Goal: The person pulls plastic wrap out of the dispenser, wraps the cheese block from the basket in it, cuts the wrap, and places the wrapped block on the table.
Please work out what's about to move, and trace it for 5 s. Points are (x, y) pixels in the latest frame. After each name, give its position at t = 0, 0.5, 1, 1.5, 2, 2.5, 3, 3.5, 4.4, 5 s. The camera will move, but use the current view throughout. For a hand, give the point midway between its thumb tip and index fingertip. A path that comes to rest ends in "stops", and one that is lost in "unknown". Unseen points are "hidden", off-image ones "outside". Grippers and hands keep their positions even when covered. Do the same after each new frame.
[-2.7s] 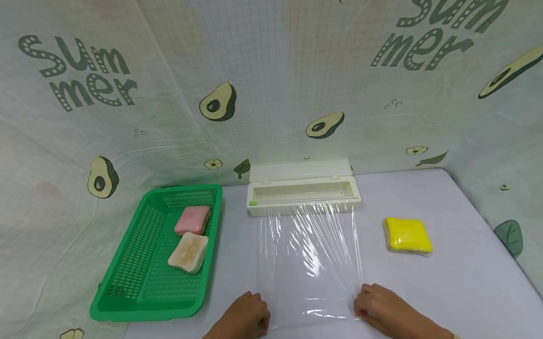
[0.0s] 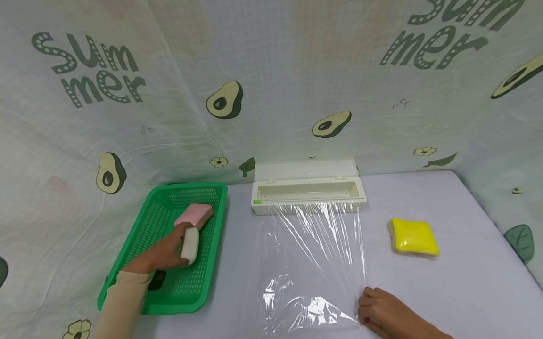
white cheese block: (189, 245) (178, 249) (184, 247) (195, 231) (228, 231) (275, 254) (300, 272) (311, 284) stops
left hand: (190, 248) (178, 251) (179, 247) (187, 233) (228, 237) (272, 264) (298, 283) (309, 294) (288, 324) (280, 315)

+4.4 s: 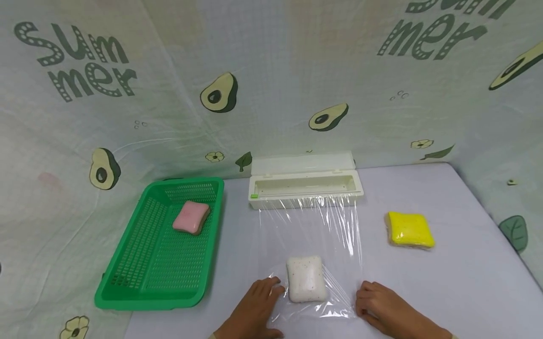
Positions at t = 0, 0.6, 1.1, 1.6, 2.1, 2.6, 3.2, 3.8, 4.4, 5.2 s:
white cheese block: (306, 279) (306, 279) (306, 279) (304, 273) (305, 270) (307, 270) (306, 266) (305, 245) (300, 232) (301, 226)
clear plastic wrap sheet: (310, 256) (310, 253) (308, 248) (307, 247) (308, 244) (309, 242) (307, 240) (306, 230) (303, 224) (303, 222)
left hand: (286, 318) (278, 309) (275, 293) (296, 299) (300, 294) (301, 293) (301, 280) (300, 244) (296, 221) (298, 228)
right hand: (365, 323) (363, 317) (355, 289) (326, 291) (317, 284) (319, 283) (319, 275) (314, 242) (308, 230) (308, 230)

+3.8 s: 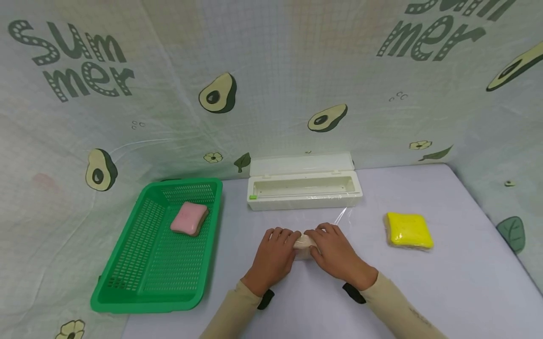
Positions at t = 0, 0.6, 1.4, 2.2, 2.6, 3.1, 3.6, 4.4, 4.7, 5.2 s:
white cheese block: (304, 247) (299, 233) (300, 227) stops
left hand: (300, 245) (295, 222) (297, 229) (258, 196) stops
right hand: (313, 244) (307, 231) (307, 231) unknown

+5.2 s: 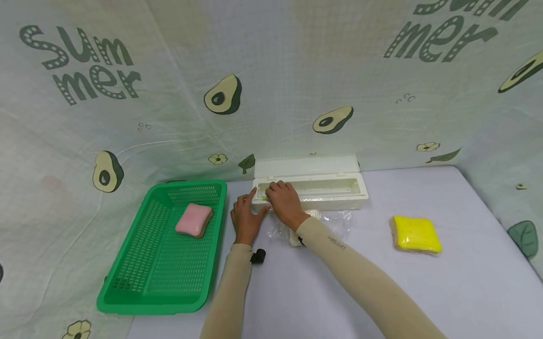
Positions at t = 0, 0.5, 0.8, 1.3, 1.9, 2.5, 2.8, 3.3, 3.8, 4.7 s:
small green slide cutter: (266, 198) (267, 198) (266, 198) (268, 198) (286, 197) (304, 197) (307, 196) (327, 195) (351, 193) hidden
right hand: (268, 197) (270, 197) (267, 198) (270, 197) (290, 197) (309, 198) (312, 197) (334, 196) (358, 195) (343, 201)

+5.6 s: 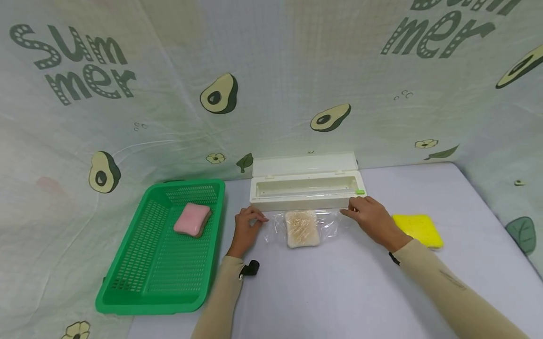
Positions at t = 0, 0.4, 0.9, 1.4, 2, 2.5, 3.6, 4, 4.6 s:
white cheese block: (302, 229) (303, 238) (303, 239) (302, 241) (307, 241) stops
clear plastic wrap sheet: (303, 226) (305, 236) (304, 238) (303, 240) (314, 255) (312, 254) (306, 239) stops
left hand: (267, 222) (268, 229) (269, 219) (298, 245) (301, 241) (310, 274) (297, 247) (299, 245) (303, 255)
right hand: (352, 214) (354, 228) (340, 227) (306, 249) (326, 254) (334, 268) (324, 239) (317, 250) (318, 256)

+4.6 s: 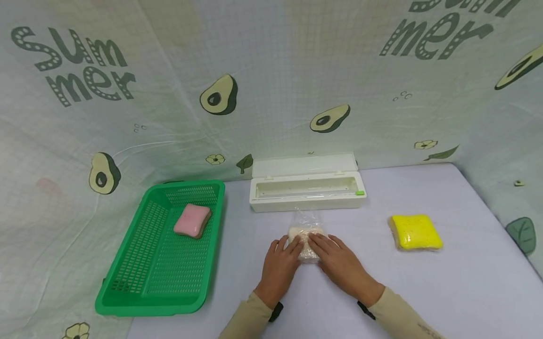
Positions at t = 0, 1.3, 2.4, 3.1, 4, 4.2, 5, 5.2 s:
white cheese block: (306, 244) (310, 252) (310, 253) (309, 258) (312, 268) (311, 267) stops
clear plastic wrap sheet: (306, 238) (310, 247) (310, 251) (309, 257) (312, 268) (311, 267) stops
left hand: (303, 256) (300, 241) (302, 243) (301, 253) (309, 274) stops
right hand: (317, 257) (323, 233) (320, 239) (322, 250) (320, 280) (320, 278) (322, 276) (323, 270)

